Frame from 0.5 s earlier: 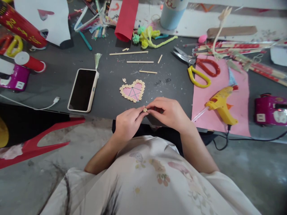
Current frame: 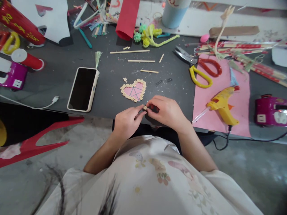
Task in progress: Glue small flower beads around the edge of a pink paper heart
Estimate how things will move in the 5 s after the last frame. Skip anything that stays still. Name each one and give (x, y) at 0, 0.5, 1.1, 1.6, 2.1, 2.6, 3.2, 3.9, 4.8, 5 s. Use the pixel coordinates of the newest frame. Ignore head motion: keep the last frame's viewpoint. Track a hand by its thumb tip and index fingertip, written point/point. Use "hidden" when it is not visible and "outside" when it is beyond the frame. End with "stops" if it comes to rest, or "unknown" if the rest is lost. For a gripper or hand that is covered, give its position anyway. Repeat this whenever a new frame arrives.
yellow hot glue gun: (222, 103) (222, 103) (222, 103) (222, 103) (222, 103) (221, 100) (247, 103) (186, 109) (194, 108) (209, 113)
red tassel: (230, 107) (230, 107) (230, 107) (230, 107) (230, 107) (224, 101) (215, 94) (156, 111) (159, 112) (168, 111)
left hand: (144, 112)/(144, 107) (140, 110)/(138, 112) (154, 115)/(151, 116) (169, 125)/(172, 122) (177, 131)/(178, 129) (188, 130)/(188, 128) (175, 129)/(176, 127) (134, 104)/(135, 99) (148, 113)/(146, 115) (159, 112)/(156, 112)
right hand: (149, 109)/(148, 109) (151, 107)/(149, 106) (167, 110)/(162, 105) (180, 110)/(173, 107) (207, 111)/(205, 111) (217, 110)/(226, 103) (241, 110)/(228, 111) (180, 120)/(181, 124) (187, 118)/(183, 114) (198, 122)/(194, 119)

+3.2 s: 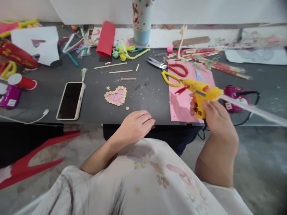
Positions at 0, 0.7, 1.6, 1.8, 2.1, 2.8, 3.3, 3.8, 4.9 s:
yellow hot glue gun: (202, 94) (158, 106) (164, 104) (175, 106) (204, 107) (233, 114) (194, 104) (152, 108) (145, 107)
red tassel: (181, 91) (139, 113) (141, 113) (148, 111) (171, 102) (193, 97) stops
left hand: (152, 124)/(153, 123) (117, 108)/(118, 104) (129, 115)/(129, 116) (138, 112)/(137, 112) (168, 100)/(163, 100) (181, 91)/(179, 90) (121, 101)/(120, 104) (111, 109)/(114, 105) (111, 107)/(113, 106)
right hand: (200, 101)/(193, 103) (156, 116)/(158, 119) (161, 114)/(158, 111) (170, 116)/(167, 114) (192, 116)/(188, 112) (215, 118)/(212, 114) (182, 112)/(178, 111) (150, 116)/(148, 116) (142, 116)/(142, 118)

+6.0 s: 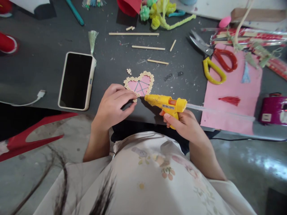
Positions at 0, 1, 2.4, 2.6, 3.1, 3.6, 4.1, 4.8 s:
yellow hot glue gun: (168, 105) (167, 103) (203, 101) stops
small cream flower bead: (135, 101) (135, 101) (137, 100) (138, 101) (143, 101) (142, 105) hidden hidden
left hand: (134, 102)/(137, 98) (135, 103)/(137, 99) (135, 102)/(138, 100) (137, 102)/(140, 100) (142, 103)/(145, 97) (140, 107)/(142, 97) (135, 100)/(138, 96) (135, 101)/(139, 97)
right hand: (164, 114)/(166, 122) (163, 113)/(167, 122) (199, 112)/(204, 99) (200, 111)/(208, 97) (152, 106)/(149, 104) (146, 106)/(143, 104) (145, 98)/(145, 98) (144, 98)/(145, 99)

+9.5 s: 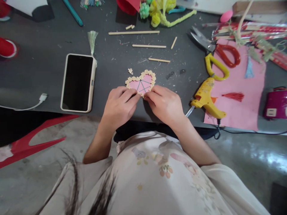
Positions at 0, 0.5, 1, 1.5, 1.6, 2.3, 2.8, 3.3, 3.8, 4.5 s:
small cream flower bead: hidden hidden hidden hidden hidden hidden hidden hidden (155, 96) (142, 96)
left hand: (136, 102)/(142, 96) (135, 100)/(140, 95) (138, 103)/(144, 99) (140, 106)/(147, 98) (140, 106)/(147, 99) (142, 105)/(148, 100) (143, 102)/(147, 97) (152, 97)/(148, 94) (154, 99)/(153, 96) (140, 97)/(141, 96)
right hand: (148, 97)/(147, 100) (154, 97)/(153, 98) (169, 101)/(165, 102) (172, 103)/(167, 103) (171, 103)/(167, 103) (177, 103)/(172, 102) (156, 105)/(157, 103) (155, 107)/(157, 106) (165, 98)/(158, 92) (211, 79)/(200, 78)

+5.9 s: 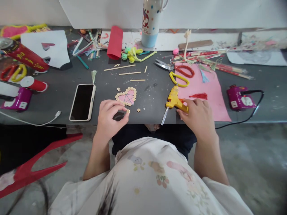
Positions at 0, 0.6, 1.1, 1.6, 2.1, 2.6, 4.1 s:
yellow hot glue gun: (174, 100) (179, 98) (203, 99) (185, 98) (189, 100) (183, 99) (164, 97)
small cream flower bead: (128, 111) (131, 115) (129, 116) (132, 118) (140, 121) (136, 119) (132, 115)
left hand: (126, 112)/(126, 112) (130, 116)/(129, 116) (127, 117)/(127, 117) (130, 118)/(131, 117) (138, 122)/(139, 121) (134, 121)/(135, 120) (129, 117)/(130, 116)
right hand: (180, 109)/(184, 101) (181, 107)/(182, 98) (192, 108)/(190, 102) (181, 109)/(190, 116) (187, 107)/(193, 116) (181, 108)/(186, 114) (166, 107)/(171, 116)

